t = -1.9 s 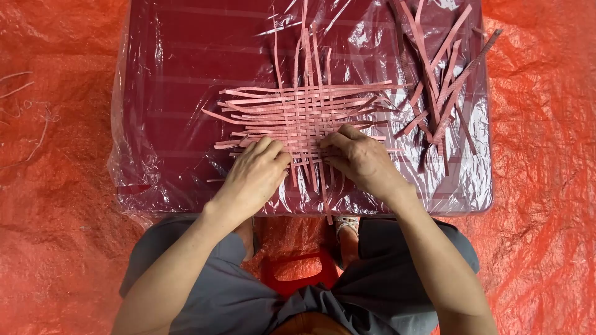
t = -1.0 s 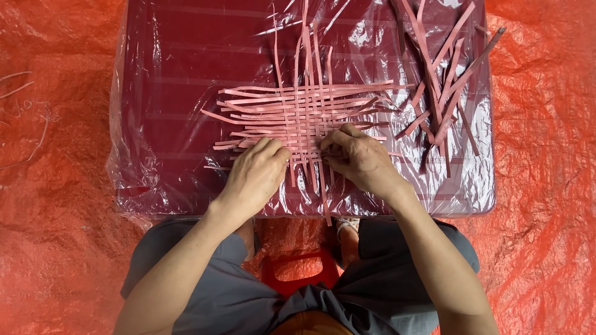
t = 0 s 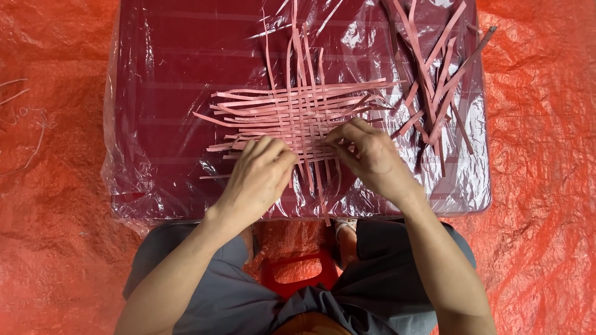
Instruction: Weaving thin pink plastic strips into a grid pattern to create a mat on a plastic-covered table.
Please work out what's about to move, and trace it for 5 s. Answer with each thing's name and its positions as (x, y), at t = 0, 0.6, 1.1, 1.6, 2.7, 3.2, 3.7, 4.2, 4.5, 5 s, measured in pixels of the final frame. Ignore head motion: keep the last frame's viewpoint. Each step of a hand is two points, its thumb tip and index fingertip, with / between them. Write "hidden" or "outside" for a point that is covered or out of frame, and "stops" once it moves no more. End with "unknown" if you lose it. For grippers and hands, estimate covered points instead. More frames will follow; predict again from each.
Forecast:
woven pink strip mat: (296, 124) (296, 124) (294, 123) (295, 124) (301, 126) (306, 128) (300, 126) (303, 117) stops
left hand: (284, 167)/(291, 165) (295, 185)/(299, 176) (293, 188)/(299, 176) (295, 189)/(299, 176) (288, 100)/(277, 103) (287, 92)/(280, 96) (275, 104)/(283, 89) (279, 118)/(281, 95) (281, 105)/(289, 87) (285, 114)/(301, 91)
right hand: (334, 150)/(325, 142) (309, 152)/(305, 118) (302, 154)/(299, 120) (302, 155)/(299, 121) (364, 173)/(360, 185) (358, 167)/(344, 159) (326, 165)/(338, 147) (341, 148)/(344, 127) (342, 147)/(351, 123) (330, 154)/(342, 129)

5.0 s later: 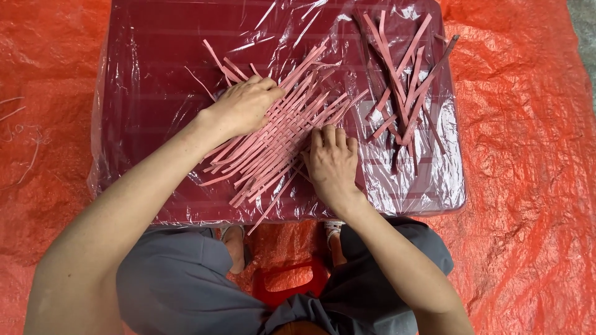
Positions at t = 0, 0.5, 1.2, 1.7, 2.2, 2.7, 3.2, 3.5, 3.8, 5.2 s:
woven pink strip mat: (283, 125) (281, 127) (281, 126) (281, 126) (280, 123) (282, 128) (282, 136) (280, 137) (282, 135) (285, 136)
left hand: (263, 121)/(279, 100) (258, 119)/(280, 104) (260, 118)/(279, 106) (249, 115)/(255, 94) (225, 148)/(223, 144) (226, 158)/(230, 158) (232, 187)/(233, 190) (262, 150)/(266, 126) (275, 147)/(267, 117) (277, 147)/(276, 116)
right hand: (307, 158)/(317, 133) (310, 157)/(313, 128) (308, 155)/(313, 128) (292, 169)/(305, 141) (306, 175)/(316, 168) (323, 171)/(328, 167) (324, 161)/(327, 147) (292, 149)/(302, 116) (285, 150)/(300, 116) (304, 140)/(310, 113)

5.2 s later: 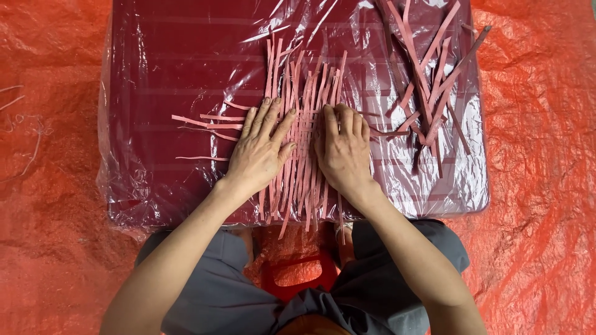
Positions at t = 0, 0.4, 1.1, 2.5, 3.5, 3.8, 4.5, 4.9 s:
left hand: (294, 144)/(293, 111) (294, 145)/(286, 109) (295, 145)/(284, 110) (264, 151)/(275, 137) (255, 157)/(262, 151) (257, 155)/(262, 151) (255, 155)/(264, 151) (280, 162)/(282, 156)
right hand: (322, 137)/(329, 109) (321, 137)/(328, 109) (320, 139)/(328, 111) (340, 133)/(329, 122) (325, 160)/(316, 149) (326, 161)/(316, 149) (326, 157)/(315, 149) (315, 159)/(314, 152)

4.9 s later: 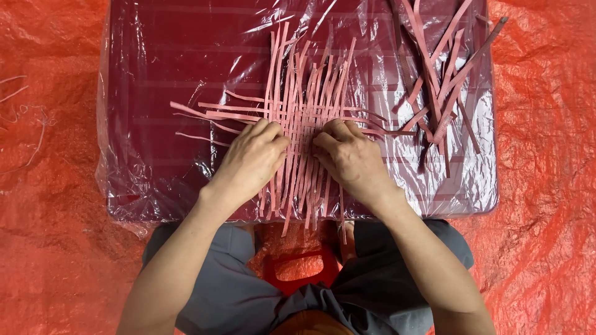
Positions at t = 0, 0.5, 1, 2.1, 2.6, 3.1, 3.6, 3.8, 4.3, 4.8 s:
right hand: (318, 155)/(317, 148) (319, 154)/(321, 148) (318, 155)/(321, 149) (329, 153)/(321, 152) (331, 155)/(321, 149) (354, 161)/(350, 148) (343, 162)/(346, 146) (343, 162)/(346, 147) (346, 158)/(348, 139) (326, 155)/(321, 128)

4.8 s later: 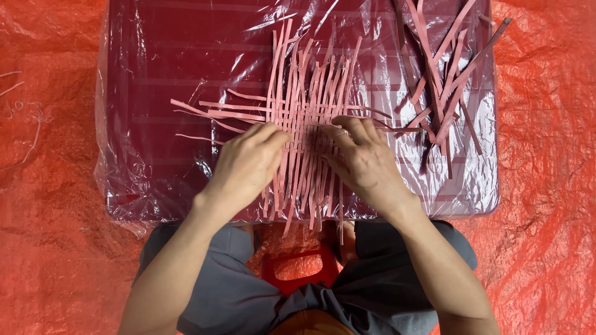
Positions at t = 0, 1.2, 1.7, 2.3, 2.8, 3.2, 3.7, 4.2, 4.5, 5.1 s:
single pink plastic strip: hidden hidden hidden hidden hidden (478, 69) (480, 75) (519, 72) (487, 86) (242, 105)
left hand: (276, 151)/(284, 147) (260, 147)/(260, 145) (258, 139)/(268, 133) (240, 111)/(248, 103) (247, 120)/(255, 110) (252, 125)/(261, 116) (253, 125)/(264, 115) (255, 124)/(265, 115) (281, 128)/(288, 118) (243, 94)/(276, 93)
right hand: (329, 156)/(324, 128) (311, 157)/(302, 124) (343, 136)/(341, 102) (492, 95)/(493, 94) (433, 98)/(444, 95) (425, 99)/(438, 101) (446, 96)/(444, 93) (521, 79)/(527, 84) (482, 97)/(484, 97) (343, 175)/(327, 176)

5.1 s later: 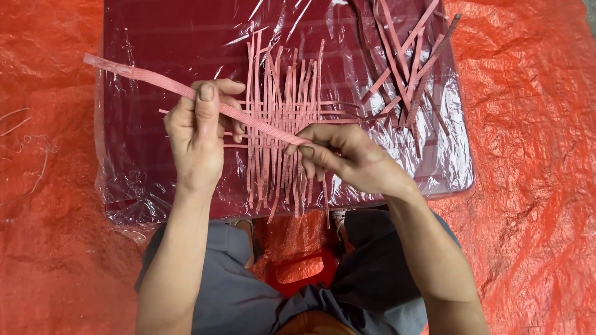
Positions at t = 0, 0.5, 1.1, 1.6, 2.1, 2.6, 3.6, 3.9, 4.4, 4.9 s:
single pink plastic strip: (207, 99) (239, 101) (261, 106) (177, 67) (271, 111) (279, 111) (281, 113) (282, 113) (269, 122) (256, 119)
left hand: (205, 88)/(237, 88) (229, 92)/(264, 95) (147, 79)/(191, 82) (226, 118)/(238, 92) (230, 125)/(230, 114) (249, 154)/(249, 116) (256, 153)/(259, 120) (257, 152)/(259, 119) (258, 138)/(260, 113) (240, 123)/(242, 106)
right hand: (304, 154)/(292, 158) (331, 173)/(329, 195) (370, 122)/(361, 142) (320, 132)/(309, 136) (325, 153)/(311, 125) (328, 160)/(313, 125) (327, 158)/(311, 126) (326, 157)/(311, 125) (311, 135)/(312, 94) (297, 118)/(286, 108)

